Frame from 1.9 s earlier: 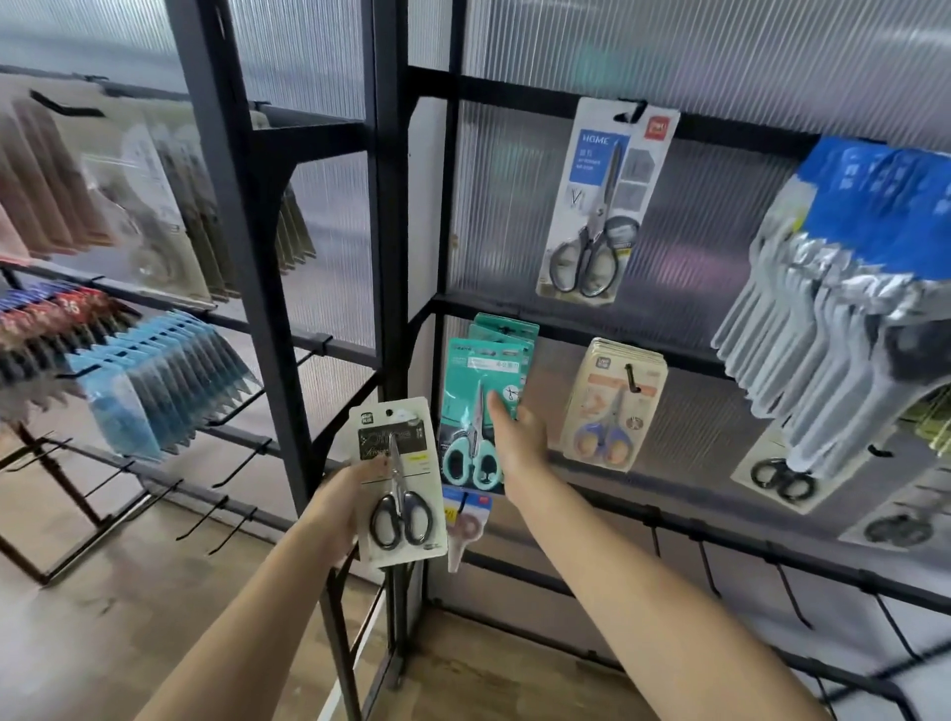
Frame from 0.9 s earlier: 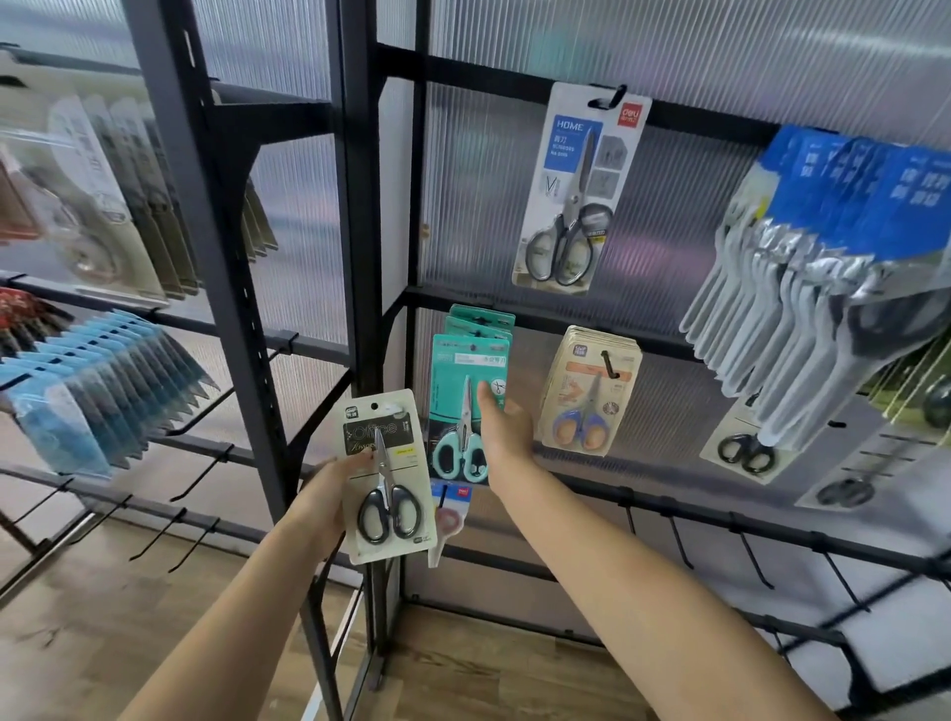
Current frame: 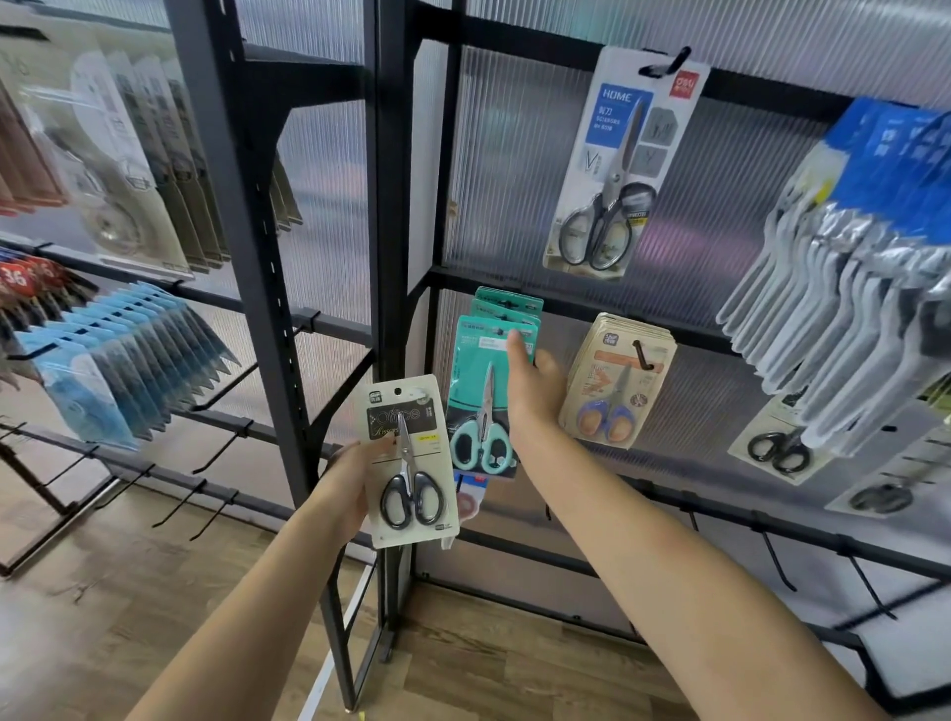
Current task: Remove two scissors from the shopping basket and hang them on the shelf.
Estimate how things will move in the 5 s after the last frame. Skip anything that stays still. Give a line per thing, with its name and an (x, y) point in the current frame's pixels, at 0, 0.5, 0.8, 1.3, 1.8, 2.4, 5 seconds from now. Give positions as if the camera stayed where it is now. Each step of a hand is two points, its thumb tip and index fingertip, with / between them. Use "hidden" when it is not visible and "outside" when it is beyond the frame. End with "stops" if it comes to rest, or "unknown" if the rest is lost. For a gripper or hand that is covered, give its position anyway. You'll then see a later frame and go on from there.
teal scissors on green card: (487, 395) (490, 397) (505, 396) (496, 388) (496, 359) stops
black scissors on cream card: (409, 461) (421, 436) (452, 434) (442, 420) (434, 416) (575, 483) (826, 436)
left hand: (398, 438)/(403, 437) (414, 416)/(424, 411) (446, 409)/(451, 406) (435, 397)/(437, 397) (428, 396)/(426, 398) (566, 452)/(569, 453) (766, 443)/(737, 444)
right hand: (515, 332)/(507, 365) (517, 327)/(519, 345) (500, 320)/(510, 324) (512, 321)/(508, 333) (521, 316)/(526, 339) (613, 408)/(607, 406) (869, 412)/(882, 408)

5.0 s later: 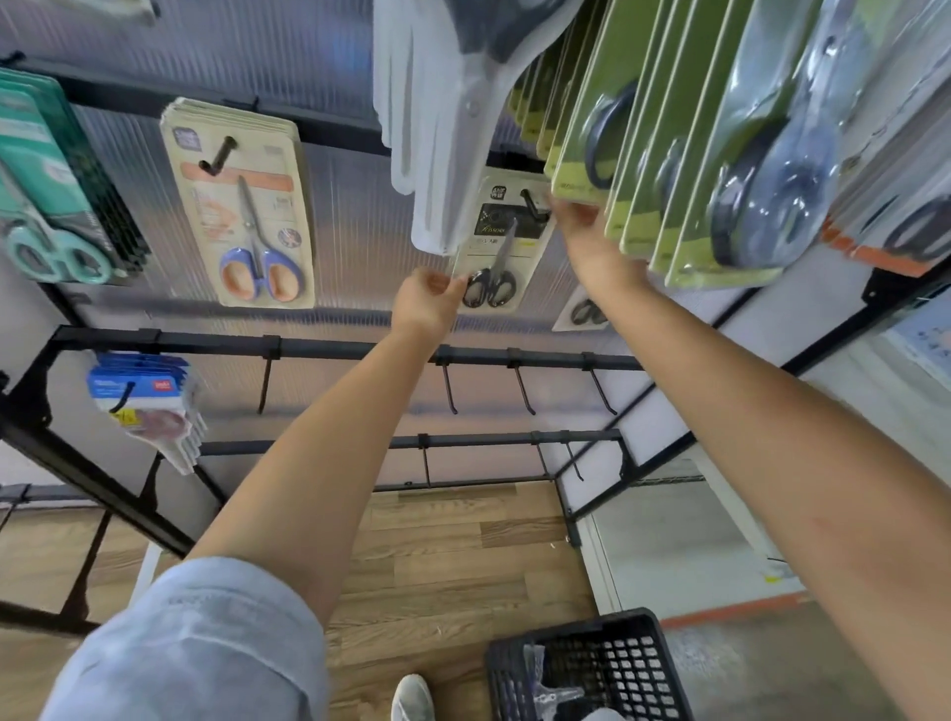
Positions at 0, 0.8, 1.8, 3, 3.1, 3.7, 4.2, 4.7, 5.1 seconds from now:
red scissors in blue-topped sleeve: hidden (558, 710) (558, 710) (545, 710) (551, 714) outside stops
left hand: (466, 269)/(448, 279) (679, 658)/(675, 578) outside/(621, 711) (534, 677)/(544, 671) (538, 669)/(544, 665) (531, 667)/(544, 666) (531, 664)/(550, 665) (519, 703)/(541, 707) (531, 698)/(539, 706)
right hand: (553, 211)/(575, 208) (690, 701)/(743, 656) outside (530, 711)/(550, 693) (539, 715)/(555, 706) outside stops

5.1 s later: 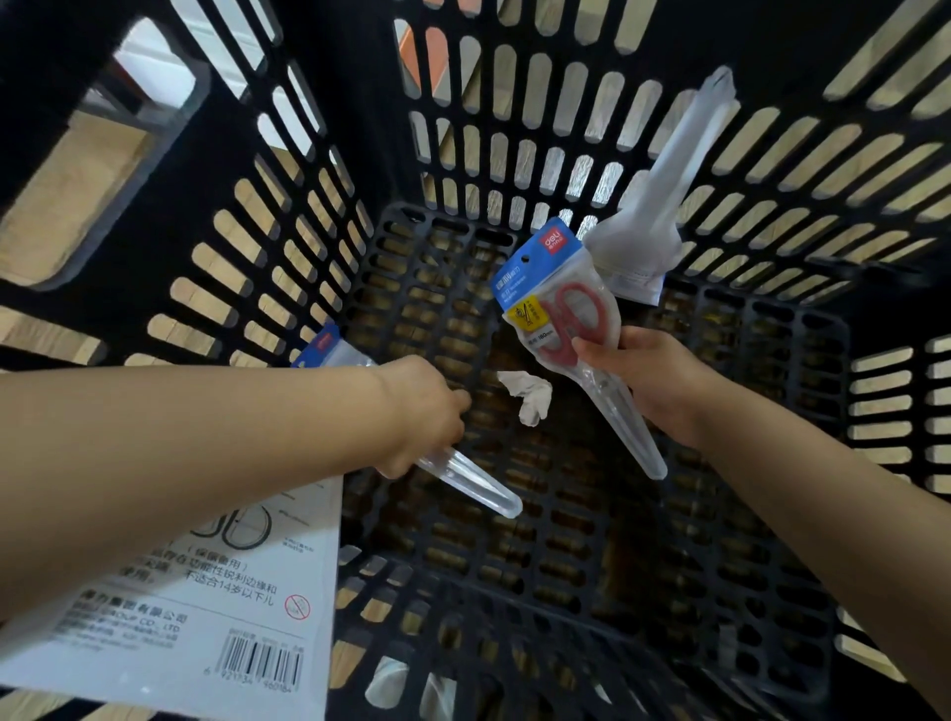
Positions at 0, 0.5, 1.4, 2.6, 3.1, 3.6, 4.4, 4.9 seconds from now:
red scissors in blue-topped sleeve: (413, 434) (459, 361) (467, 356) hidden hidden hidden hidden hidden
left hand: (414, 450)/(451, 430) (420, 397)/(472, 377) (474, 330)/(443, 331) unknown
right hand: (563, 340)/(564, 344) (572, 336)/(580, 337) (551, 289)/(584, 324) unknown

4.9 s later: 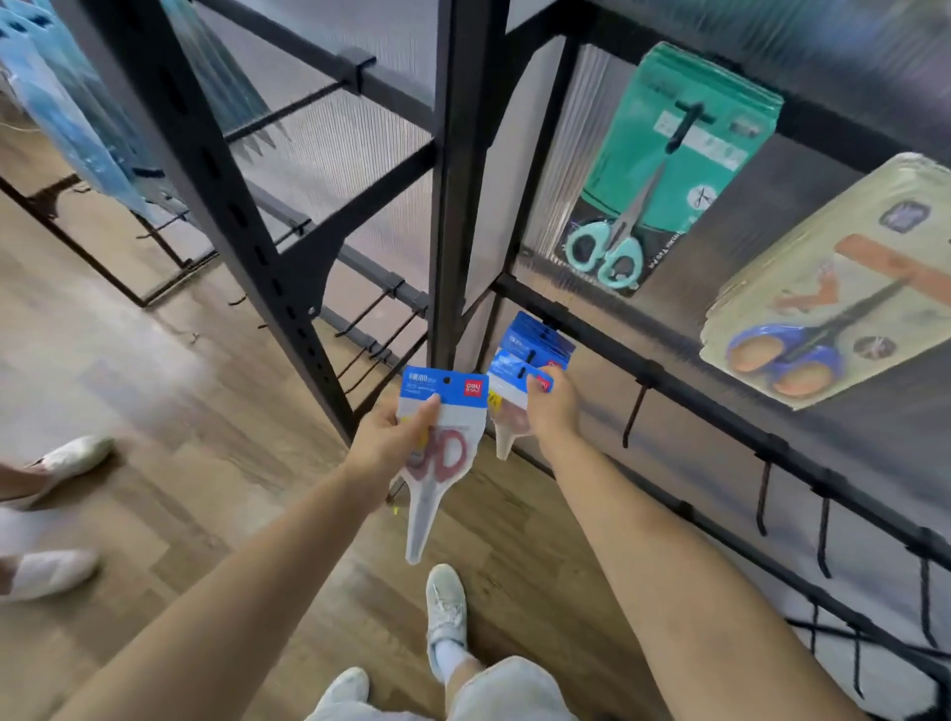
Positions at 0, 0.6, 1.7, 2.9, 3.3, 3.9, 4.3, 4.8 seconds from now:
red scissors in blue-topped sleeve: (516, 401) (523, 373) (528, 357) hidden hidden hidden hidden hidden
red scissors in blue-topped sleeve: (437, 453) (447, 441) (499, 426) (520, 375) (520, 375) hidden hidden hidden
left hand: (439, 398)/(434, 408) (452, 384)/(450, 398) (496, 377)/(498, 398) (538, 373)/(525, 345) outside/(740, 669) outside outside outside
right hand: (535, 377)/(539, 367) (552, 357)/(562, 350) (539, 375)/(535, 368) (601, 391)/(620, 364) outside outside outside outside

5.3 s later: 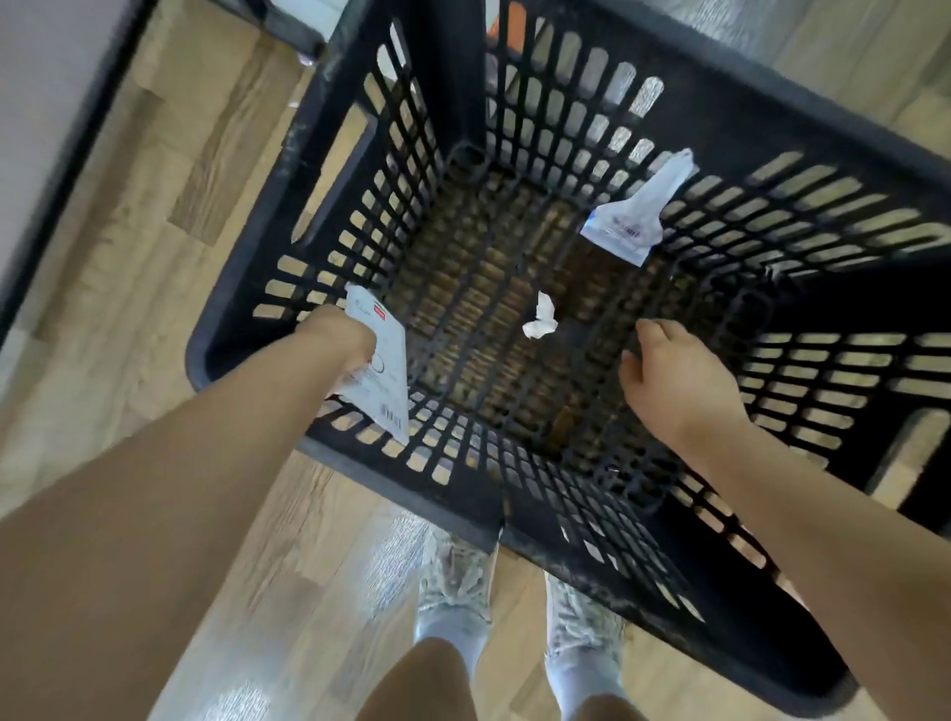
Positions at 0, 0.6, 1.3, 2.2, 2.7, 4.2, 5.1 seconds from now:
red scissors in blue-topped sleeve: (636, 216) (636, 216) (639, 204) (659, 262) (575, 291) hidden hidden
blue scissors on white card: (376, 364) (379, 367) (404, 343) (495, 320) (492, 325) hidden hidden
left hand: (359, 352)/(348, 347) (361, 345)/(354, 345) (386, 336)/(393, 334) (508, 356)/(495, 321) (496, 314)/(461, 308) unknown
right hand: (628, 348)/(641, 331) (662, 334)/(669, 314) (644, 291)/(625, 219) (646, 257)/(644, 229) (550, 328)/(575, 281) unknown

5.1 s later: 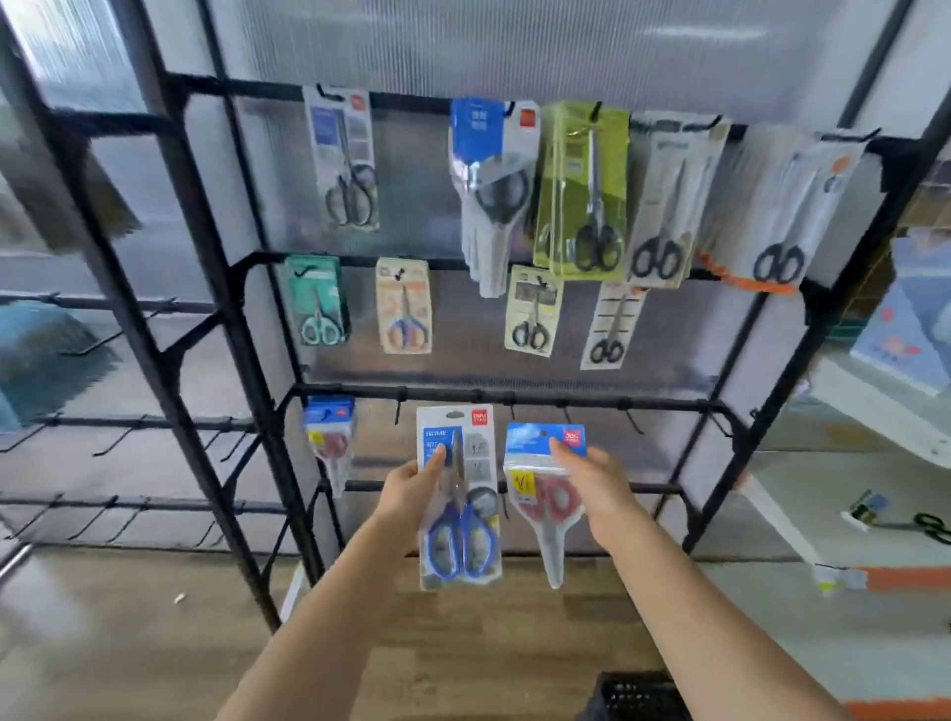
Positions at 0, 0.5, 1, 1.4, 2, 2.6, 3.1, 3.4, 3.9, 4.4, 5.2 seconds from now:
red scissors in blue-topped sleeve: (547, 495) (358, 508) (333, 482) (336, 459) (333, 449) (334, 443) stops
blue scissors on white card: (458, 495) (213, 516) (224, 505) (261, 474) (263, 463) (273, 459) (296, 466) (322, 474) (427, 506) (592, 497) (485, 513)
left hand: (441, 445)/(444, 469) (199, 469)/(213, 494) (211, 465)/(224, 487) (250, 442)/(259, 459) (251, 438)/(261, 447) (262, 435)/(271, 447) (289, 430)/(297, 449) (319, 431)/(328, 447) (422, 465)/(428, 483) (570, 482)/(571, 501) (461, 492)/(466, 512)
right hand: (548, 443)/(547, 452) (348, 470)/(351, 467) (320, 447)/(324, 444) (325, 425)/(325, 429) (329, 423)/(333, 424) (333, 415)/(341, 419) (323, 377)/(316, 401) (349, 405)/(351, 406) (456, 422)/(450, 424) (603, 424)/(596, 423) (494, 447)/(489, 450)

